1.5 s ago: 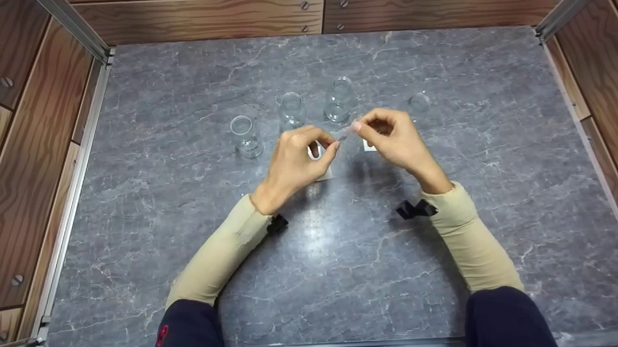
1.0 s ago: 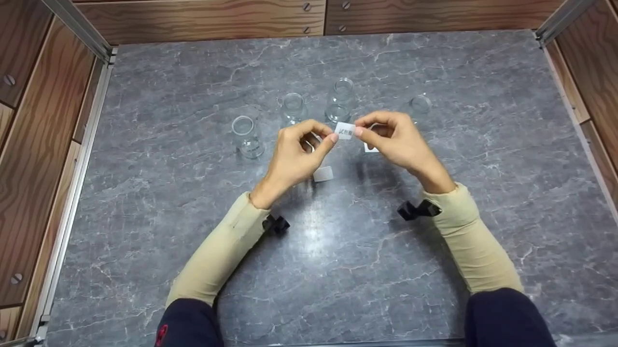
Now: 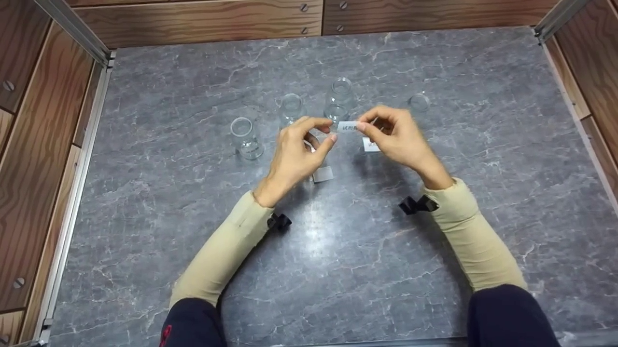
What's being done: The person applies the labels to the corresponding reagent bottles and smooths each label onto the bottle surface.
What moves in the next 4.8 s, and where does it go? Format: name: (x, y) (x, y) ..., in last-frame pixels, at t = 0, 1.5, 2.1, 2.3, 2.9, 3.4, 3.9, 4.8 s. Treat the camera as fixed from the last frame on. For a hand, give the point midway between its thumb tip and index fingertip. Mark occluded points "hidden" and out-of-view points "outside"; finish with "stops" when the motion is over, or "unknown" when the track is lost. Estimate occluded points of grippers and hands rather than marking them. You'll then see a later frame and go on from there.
white printed label: (348, 126) (342, 113) (341, 113) (339, 115) (341, 116) stops
left hand: (343, 138) (344, 123) (340, 124) (339, 113) (348, 117) (344, 120) stops
right hand: (365, 133) (358, 121) (360, 114) (355, 112) (355, 118) (358, 117) (358, 120) (362, 121)

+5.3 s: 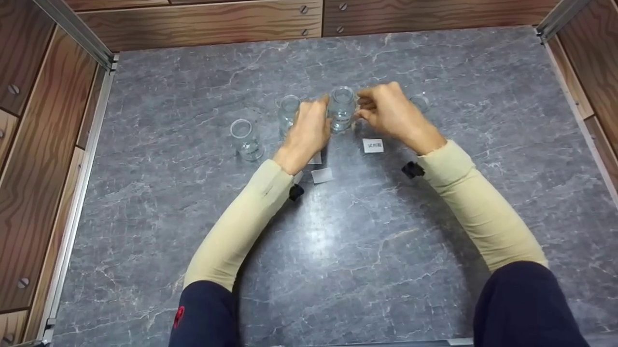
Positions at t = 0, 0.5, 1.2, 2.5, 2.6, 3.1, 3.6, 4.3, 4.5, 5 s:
white printed label: (373, 146) (373, 146) (373, 146) (373, 148) (373, 147) (373, 147) (375, 146) (356, 144) (351, 143) (348, 148)
left hand: (338, 120) (345, 129) (365, 150) (374, 153) (373, 154) (374, 154) (377, 148) (355, 147) (350, 146) (346, 153)
right hand: (362, 114) (373, 131) (388, 151) (388, 153) (387, 151) (388, 151) (391, 150) (373, 150) (370, 150) (368, 152)

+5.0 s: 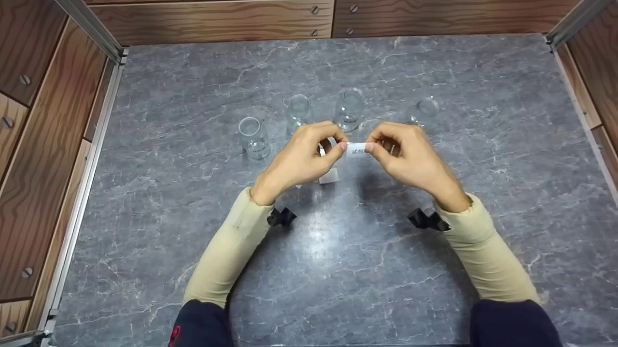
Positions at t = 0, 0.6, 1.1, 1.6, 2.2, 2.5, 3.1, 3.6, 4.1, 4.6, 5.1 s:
white printed label: (356, 149) (356, 153) (356, 154) (357, 143) (355, 146) (356, 147) (358, 147) (360, 140) stops
left hand: (354, 155) (353, 157) (353, 158) (354, 150) (361, 154) (363, 155) (362, 153) (357, 148) (353, 145) (352, 144) (349, 142)

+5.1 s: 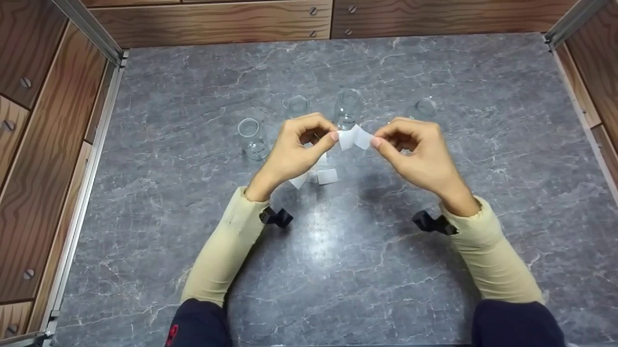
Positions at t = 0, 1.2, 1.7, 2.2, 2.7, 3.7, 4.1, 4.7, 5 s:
white printed label: (362, 138) (373, 130) (377, 126) (373, 129) (372, 130) (370, 134) (364, 137) stops
white label backing paper: (346, 139) (343, 134) (367, 168) (357, 165) (354, 175) stops
left hand: (347, 143) (343, 141) (365, 172) (350, 174) (346, 170) (355, 147) (369, 156) stops
right hand: (380, 149) (395, 142) (398, 138) (395, 140) (394, 141) (390, 146) (383, 148) (377, 151) (375, 151)

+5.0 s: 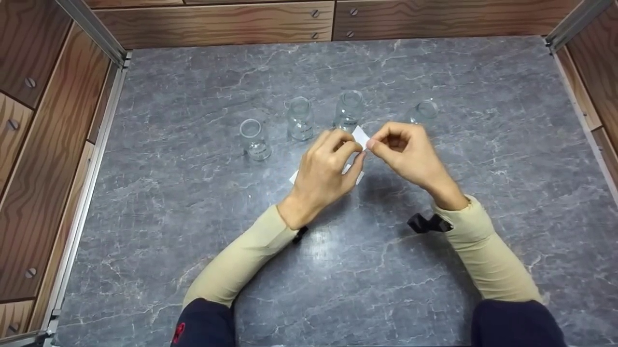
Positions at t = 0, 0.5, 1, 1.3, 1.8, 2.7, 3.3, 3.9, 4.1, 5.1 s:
white printed label: (361, 138) (364, 142) (365, 139) (363, 135) (361, 133) (362, 130) (364, 130) (361, 134) (364, 138) (406, 141)
left hand: (368, 159) (365, 157) (362, 151) (359, 148) (358, 144) (358, 141) (359, 141) (358, 141) (362, 146) (402, 150)
right hand: (376, 152) (375, 151) (380, 145) (381, 143) (379, 143) (379, 140) (380, 139) (379, 141) (381, 146) (419, 150)

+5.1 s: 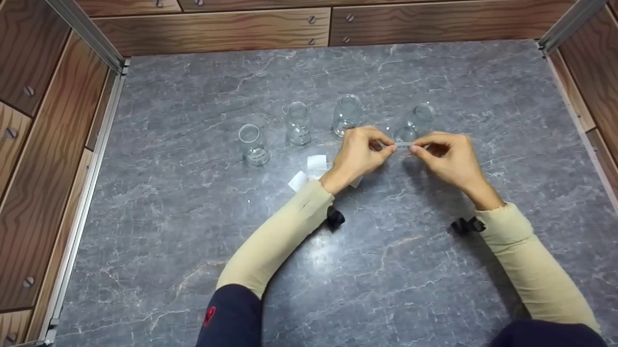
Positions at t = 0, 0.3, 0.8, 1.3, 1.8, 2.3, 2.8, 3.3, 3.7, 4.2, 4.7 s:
white printed label: (404, 145) (410, 144) (414, 140) stops
left hand: (399, 153) (406, 153) (413, 149) (413, 147) (411, 138) (420, 130) stops
right hand: (417, 153) (422, 152) (427, 149) (428, 148) (428, 147) (427, 146) (428, 146) (429, 146) (429, 147) (428, 140) (425, 139)

